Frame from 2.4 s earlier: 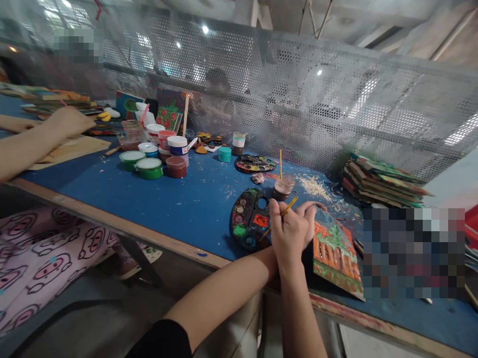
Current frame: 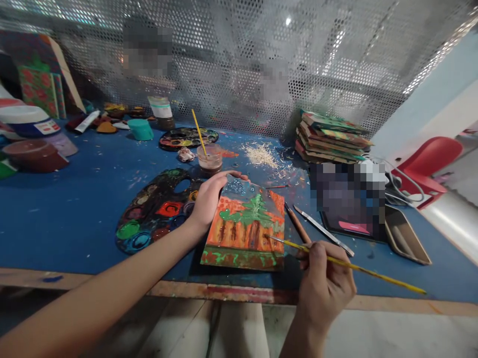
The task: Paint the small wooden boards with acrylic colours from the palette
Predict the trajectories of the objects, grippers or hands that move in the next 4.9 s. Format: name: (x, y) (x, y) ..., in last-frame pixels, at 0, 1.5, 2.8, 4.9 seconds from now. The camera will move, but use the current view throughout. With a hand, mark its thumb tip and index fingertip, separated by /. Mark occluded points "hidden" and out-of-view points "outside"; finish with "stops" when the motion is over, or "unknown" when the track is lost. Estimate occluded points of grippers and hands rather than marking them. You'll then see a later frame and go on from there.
long yellow paintbrush: (344, 264) (356, 263) (362, 272) hidden
right hand: (321, 246)/(310, 253) (336, 245)/(325, 253) (338, 251)/(325, 260) unknown

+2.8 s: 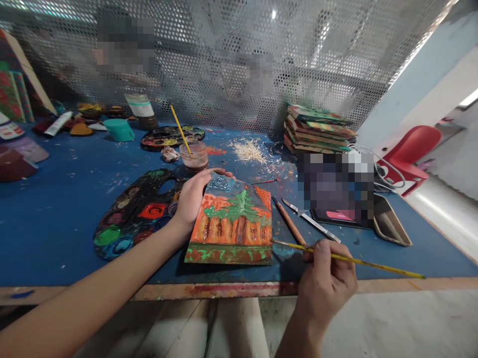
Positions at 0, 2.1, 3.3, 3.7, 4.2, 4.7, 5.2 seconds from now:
small wooden board painted orange and green: (233, 222) (227, 221) (228, 226) (229, 228) (228, 228) (228, 238) (231, 235)
long yellow paintbrush: (344, 259) hidden (333, 167) (334, 167) (347, 161) (251, 109) (188, 143)
left hand: (215, 176)/(226, 173) (215, 174)/(224, 171) (206, 178)/(219, 176) (206, 178)/(220, 177) (204, 180)/(219, 178) (204, 175)/(219, 181) (207, 177)/(220, 182)

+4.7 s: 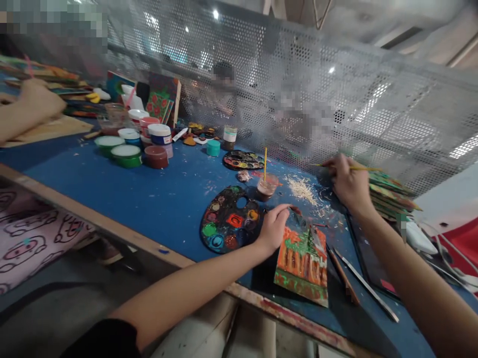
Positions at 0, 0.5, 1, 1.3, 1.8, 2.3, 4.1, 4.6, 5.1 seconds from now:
small wooden board painted orange and green: (302, 261) (304, 259) (303, 260) (303, 260) (302, 259) (303, 260) hidden hidden (316, 246)
long yellow paintbrush: (342, 167) (274, 172) (274, 171) (273, 168) hidden hidden (304, 290) (252, 215) (312, 293)
right hand: (337, 158)/(323, 167) (267, 160)/(275, 170) (268, 159)/(274, 170) (269, 155)/(276, 168) (259, 176)/(267, 183) (269, 173)/(274, 181) (303, 270)/(289, 266) (256, 204)/(255, 207) (313, 312)/(309, 297)

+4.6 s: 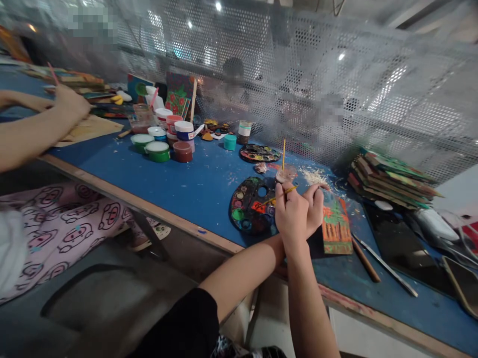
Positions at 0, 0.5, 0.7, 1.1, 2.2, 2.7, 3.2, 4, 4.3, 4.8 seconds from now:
small wooden board painted orange and green: hidden (339, 222) (311, 233) (311, 242) stops
long yellow paintbrush: (278, 197) (344, 250) (410, 320) (402, 299) (362, 325) (373, 323) (385, 320) (396, 323) (403, 327) (416, 330)
right hand: (282, 186)/(280, 191) (346, 265)/(343, 252) outside/(422, 357) (402, 310)/(398, 298) (356, 322)/(344, 328) unknown

